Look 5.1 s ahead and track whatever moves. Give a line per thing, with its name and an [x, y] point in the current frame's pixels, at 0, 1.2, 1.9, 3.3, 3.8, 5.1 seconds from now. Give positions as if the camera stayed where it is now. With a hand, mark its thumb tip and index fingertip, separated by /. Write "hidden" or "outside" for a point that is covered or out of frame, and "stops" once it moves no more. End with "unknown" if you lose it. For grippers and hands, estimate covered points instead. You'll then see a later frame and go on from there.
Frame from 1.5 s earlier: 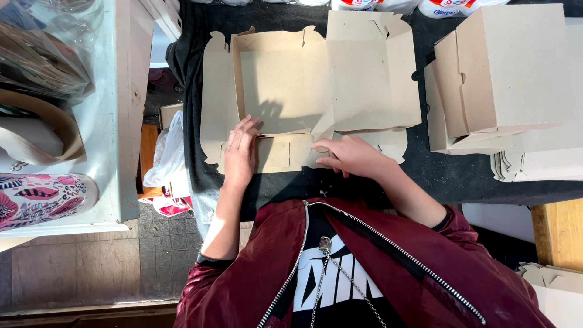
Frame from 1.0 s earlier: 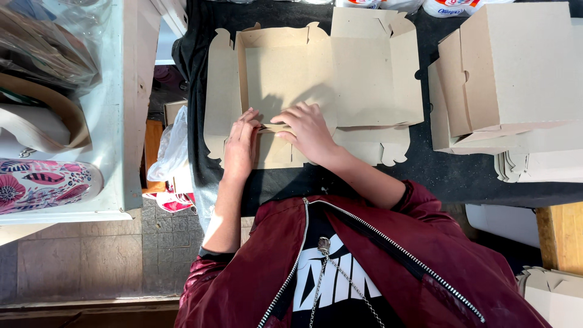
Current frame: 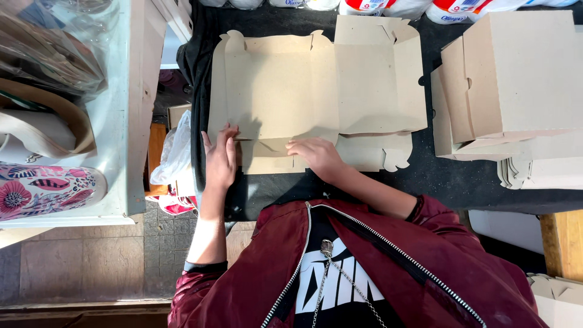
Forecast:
brown cardboard clamshell box: [323, 87] [315, 96] [315, 101] stops
left hand: [232, 139]/[238, 134] [242, 110]/[234, 117] [236, 116]/[219, 115] [296, 96]/[285, 66] [325, 110]/[315, 79] [274, 154]/[254, 128]
right hand: [295, 151]/[290, 151] [410, 94]/[408, 91] [393, 123]/[406, 105] [332, 131]/[348, 104] [331, 107]/[350, 79] [366, 151]/[385, 127]

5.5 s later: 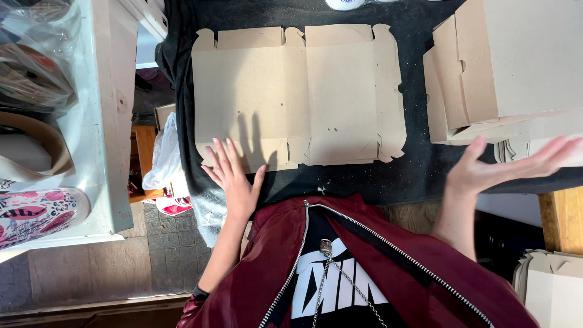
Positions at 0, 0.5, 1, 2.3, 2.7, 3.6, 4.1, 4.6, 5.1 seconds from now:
brown cardboard clamshell box: [525, 55] [525, 55] [527, 61] [300, 70] [305, 65] [301, 70] [264, 73] [268, 75] [269, 77]
left hand: [266, 165]/[230, 141] [305, 154]/[292, 125] [440, 125]/[448, 80] [288, 106]/[296, 66] [287, 107]/[280, 68] [219, 109]/[213, 80] [323, 149]/[332, 137] [316, 122]/[316, 123] [313, 123]/[308, 125]
right hand: [475, 135]/[544, 137] outside/[569, 106] [558, 104]/[540, 110] [310, 79]/[324, 45] [328, 77]/[340, 38] [377, 111]/[383, 85] [333, 104]/[336, 81] [327, 131]/[329, 125] [324, 127]/[328, 126]

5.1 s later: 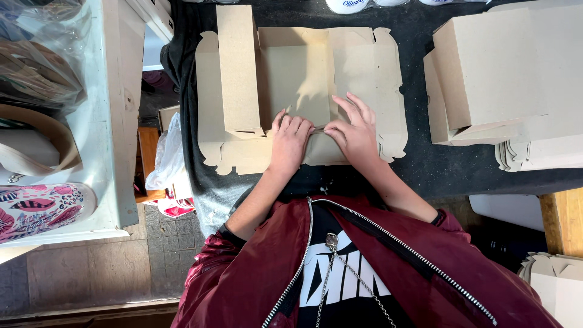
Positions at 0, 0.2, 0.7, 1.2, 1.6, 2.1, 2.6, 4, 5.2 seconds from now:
brown cardboard clamshell box: [271, 80] [272, 80] [288, 74] [299, 67] [313, 66] [304, 65] [297, 66] [319, 65] [294, 84]
left hand: [314, 126]/[309, 128] [311, 125]/[308, 125] [281, 136]/[278, 117] [307, 123]/[301, 124] [305, 121]/[304, 119] [308, 122]/[304, 123] [306, 122]/[301, 122] [277, 127]/[278, 126] [265, 130]/[223, 73]
right hand: [325, 129]/[329, 129] [339, 126]/[343, 127] [374, 116]/[372, 117] [322, 156]/[318, 151] [321, 129]/[318, 122] [318, 123]/[317, 126] [317, 123]/[314, 126] [293, 123]/[293, 128] [409, 71]/[380, 79]

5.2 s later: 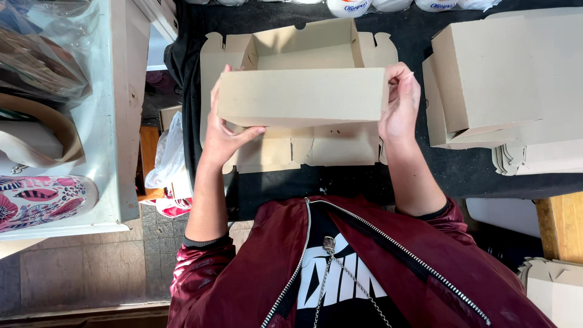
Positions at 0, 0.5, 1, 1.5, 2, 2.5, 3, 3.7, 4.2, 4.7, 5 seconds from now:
brown cardboard clamshell box: [301, 84] [253, 67] [263, 66] [267, 67] [266, 67] [266, 70] [273, 69] [290, 70] [288, 68] [298, 69] [293, 70]
left hand: [271, 128]/[231, 72] [279, 112]/[303, 103] [309, 124]/[306, 115] [305, 124]/[304, 122] [305, 121]/[302, 122] [290, 131]/[300, 118] [277, 133]/[282, 126] [281, 126]/[284, 127] [282, 125]/[285, 132] [284, 128]/[289, 133] [284, 129]/[286, 137]
right hand: [414, 73]/[384, 81] [360, 100]/[357, 68] [336, 111]/[338, 81] [323, 125]/[318, 124] [337, 126]/[336, 116] [355, 121]/[354, 120] [361, 122]/[357, 131] [306, 123]/[317, 128] [307, 123]/[321, 127] [304, 124]/[312, 123] [306, 124]/[315, 122]

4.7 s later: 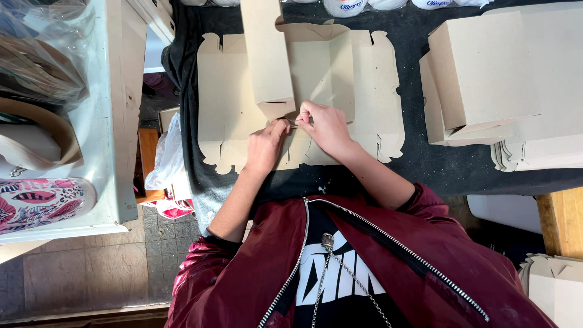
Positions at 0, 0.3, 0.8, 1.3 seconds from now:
left hand: [281, 127]/[285, 132] [280, 129]/[283, 136] [279, 129]/[283, 135] [271, 125]/[274, 127]
right hand: [301, 123]/[309, 122] [303, 124]/[311, 121] [300, 123]/[308, 122] [328, 117]/[339, 119]

